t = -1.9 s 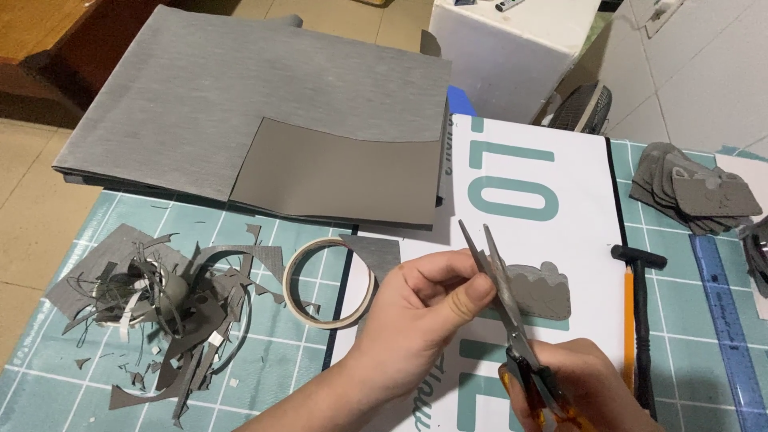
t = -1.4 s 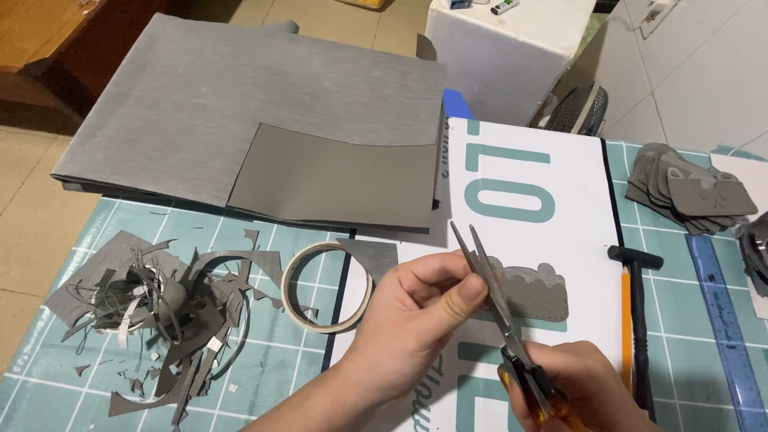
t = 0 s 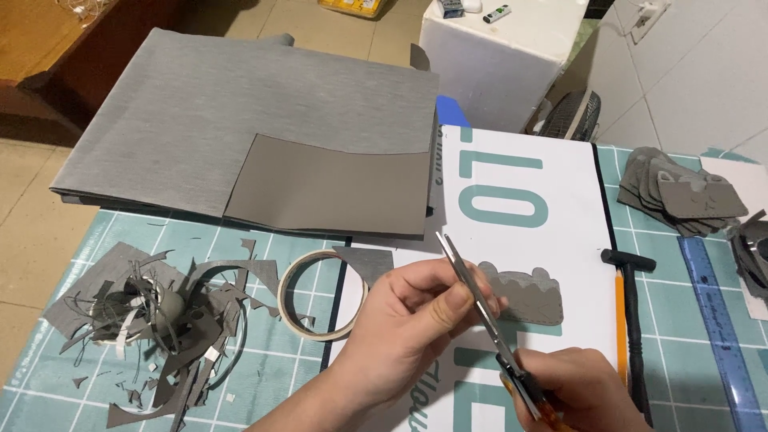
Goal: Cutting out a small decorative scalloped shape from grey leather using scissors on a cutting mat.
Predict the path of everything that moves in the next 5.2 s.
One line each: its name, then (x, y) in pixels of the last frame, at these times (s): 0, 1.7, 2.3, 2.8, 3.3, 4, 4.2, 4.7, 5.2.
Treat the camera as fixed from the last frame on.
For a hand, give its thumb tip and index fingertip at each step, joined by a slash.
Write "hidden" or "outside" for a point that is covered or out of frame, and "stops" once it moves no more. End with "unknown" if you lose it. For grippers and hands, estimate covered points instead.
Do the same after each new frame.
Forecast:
orange-handled scissors: (504, 352) (513, 350) (502, 355) (507, 360) (508, 358) (522, 318) (533, 315) (536, 316) (530, 329)
tiny grey leather scrap: (466, 276) (474, 268) (449, 251) (454, 258) (461, 270) hidden hidden hidden hidden
left hand: (470, 290)/(486, 297) (472, 284)/(484, 290) (440, 257)/(451, 257) (447, 267)/(463, 270) (464, 291)/(480, 285) (197, 294)/(175, 298) (182, 309)/(177, 298) (409, 325)/(391, 327) (383, 320)/(391, 319)
right hand: (515, 413)/(548, 414) outside/(512, 414) (528, 410)/outside (551, 417)/outside outside (547, 379)/(540, 403) (566, 368)/(545, 397) (582, 371)/(541, 391) (582, 389)/(541, 399)

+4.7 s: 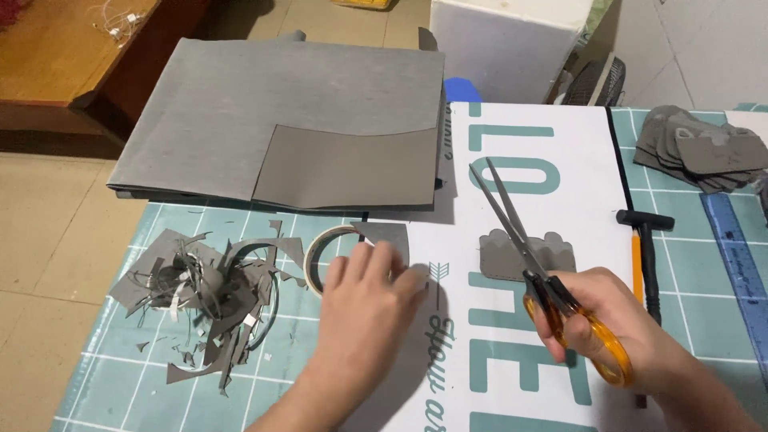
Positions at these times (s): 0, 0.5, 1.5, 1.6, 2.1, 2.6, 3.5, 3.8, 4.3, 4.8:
orange-handled scissors: (535, 269) (527, 278) (517, 278) (517, 277) (709, 180) (592, 242) (516, 317) (482, 327) (490, 324) (501, 324)
curved grey leather offcut: (391, 238) (391, 238) (398, 263) (401, 263) (429, 248) (462, 227) (405, 190) (389, 195) (405, 195) (407, 198)
left hand: (419, 288)/(403, 290) (396, 287)/(404, 286) (405, 289)/(377, 277) (407, 287)/(378, 281) (412, 288)/(396, 278) (465, 252)/(453, 262) (404, 228)/(407, 229) (382, 212)/(385, 229) (403, 223)/(406, 224) (408, 228)/(406, 224)
right hand: (573, 310)/(545, 341) (569, 322)/(543, 346) (550, 337)/(548, 345) (550, 337)/(549, 345) (725, 246)/(629, 252) (507, 305)/(525, 281) (523, 338)/(518, 344) (473, 317)/(470, 350) (473, 328)/(473, 344) (492, 364)/(490, 368)

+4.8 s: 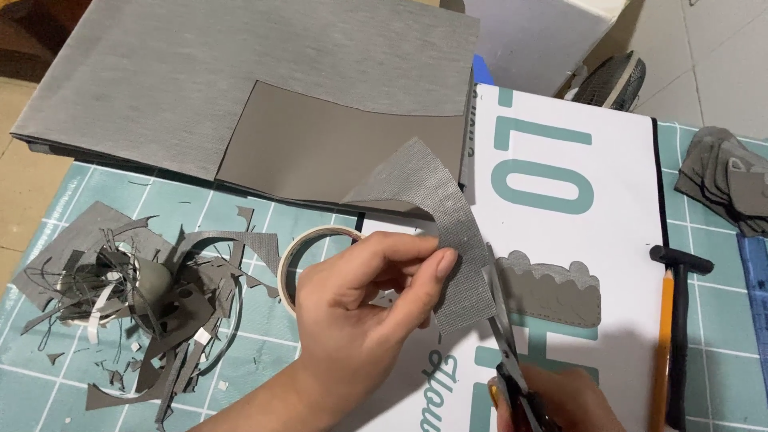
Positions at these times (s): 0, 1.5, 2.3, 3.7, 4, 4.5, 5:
curved grey leather offcut: (454, 226) (457, 224) (448, 220) (446, 225) (448, 226) (444, 224) (434, 220)
left hand: (446, 265)/(441, 257) (448, 263)/(448, 260) (440, 260)/(439, 258) (442, 267)/(434, 264) (446, 269)/(435, 262) (441, 265)/(434, 264) (435, 261)/(426, 263)
right hand: (493, 399)/(489, 403) (496, 394)/(494, 406) (507, 416)/(500, 398) (503, 412)/(500, 406) (504, 407)/(499, 403) (516, 416)/(502, 406) (503, 420)/(493, 388)

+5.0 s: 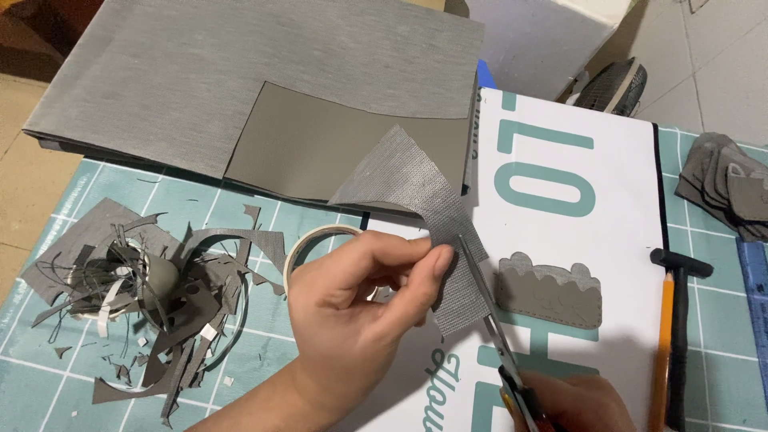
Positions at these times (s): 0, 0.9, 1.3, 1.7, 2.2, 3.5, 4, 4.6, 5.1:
orange-handled scissors: (506, 362) (526, 357) (526, 350) (543, 334) (539, 332) (534, 343) (529, 345) (495, 351) (463, 389)
curved grey leather offcut: (442, 218) (474, 244) (477, 265) (500, 240) (499, 241) (513, 255) (517, 253) (454, 232) (454, 232)
left hand: (443, 258)/(433, 260) (440, 250)/(445, 220) (440, 250)/(444, 241) (481, 300)/(476, 288) (471, 290)/(476, 293) (489, 295)/(482, 307) (486, 295)/(475, 308) (349, 259)/(335, 278) (412, 313)/(408, 304)
right hand: (504, 420)/(494, 389) (516, 409)/(517, 408) (514, 413)/(534, 414) (554, 398)/(549, 417) (538, 394)/(547, 415) (513, 428)/(520, 398) (521, 423)/(535, 417) (501, 414)/(555, 417) outside/(541, 419)

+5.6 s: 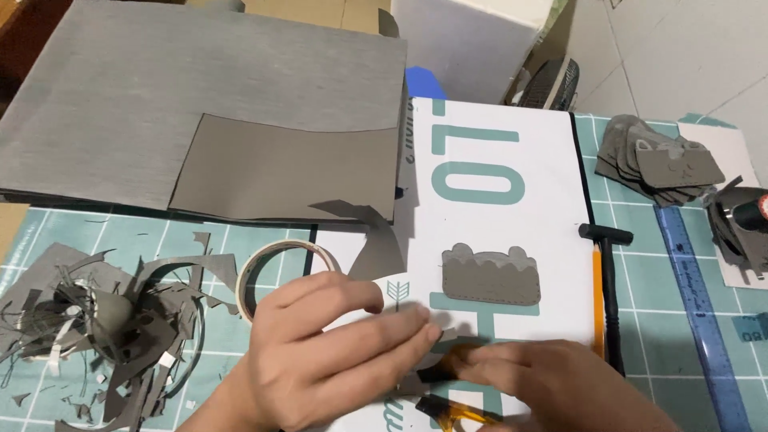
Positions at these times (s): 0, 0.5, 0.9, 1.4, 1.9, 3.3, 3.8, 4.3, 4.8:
orange-handled scissors: (414, 386) (408, 383) (408, 383) (408, 383) (408, 383) (420, 386) (505, 299) (602, 221) (454, 308)
thin grey leather strip: hidden (469, 358) (463, 330) (531, 245) (483, 281) (425, 263) (366, 207) (460, 297) (400, 233)
left hand: (419, 342)/(427, 332) (441, 354)/(454, 347) (438, 335)/(450, 308) (410, 324)/(425, 321) (472, 279)/(473, 278) (400, 265)/(408, 269) (345, 227)/(351, 244) (442, 293)/(445, 302) (383, 249)/(390, 252)
right hand: (471, 431)/(443, 367) (471, 363)/(482, 375) (481, 341)/(471, 338) (544, 261)/(544, 261) (497, 295)/(496, 292) (484, 425)/(485, 382) (506, 379)/(517, 347) (575, 265)/(564, 281) (448, 367)/(475, 362)

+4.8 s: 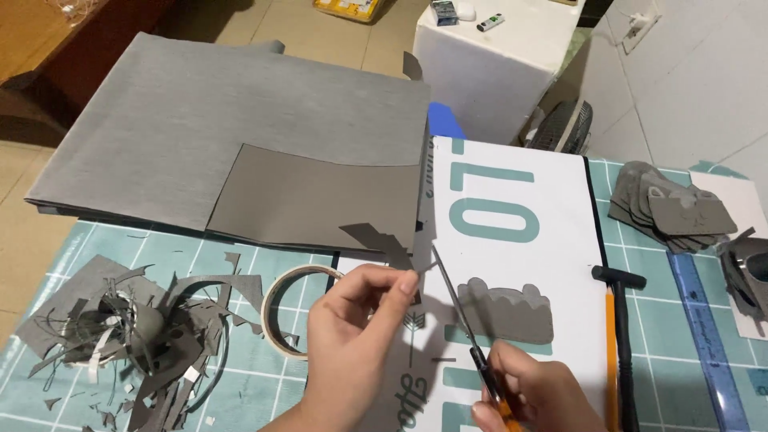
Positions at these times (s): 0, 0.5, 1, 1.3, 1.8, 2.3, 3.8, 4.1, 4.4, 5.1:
orange-handled scissors: (473, 344) (468, 349) (468, 350) (466, 350) (515, 310) (511, 312) (595, 276) (591, 271) (587, 269) (583, 272)
thin grey leather strip: (426, 269) (441, 278) (437, 277) hidden hidden hidden hidden hidden hidden hidden
left hand: (410, 283)/(415, 287) (422, 287)/(424, 302) (420, 285)/(422, 300) (418, 283)/(421, 295) (388, 338)/(384, 344) (324, 261)/(305, 277) (413, 309)/(410, 298) (458, 334)/(472, 327) (476, 321)/(489, 317) (461, 297)/(474, 296)
right hand: (462, 403)/(490, 400) (465, 405)/(498, 414) (470, 400)/(498, 419) (471, 404)/(500, 422) (535, 349)/(549, 389) (506, 348)/(516, 377) (573, 296)/(559, 329) (570, 296)/(554, 324) (564, 299)/(549, 321) (564, 303)/(546, 323)

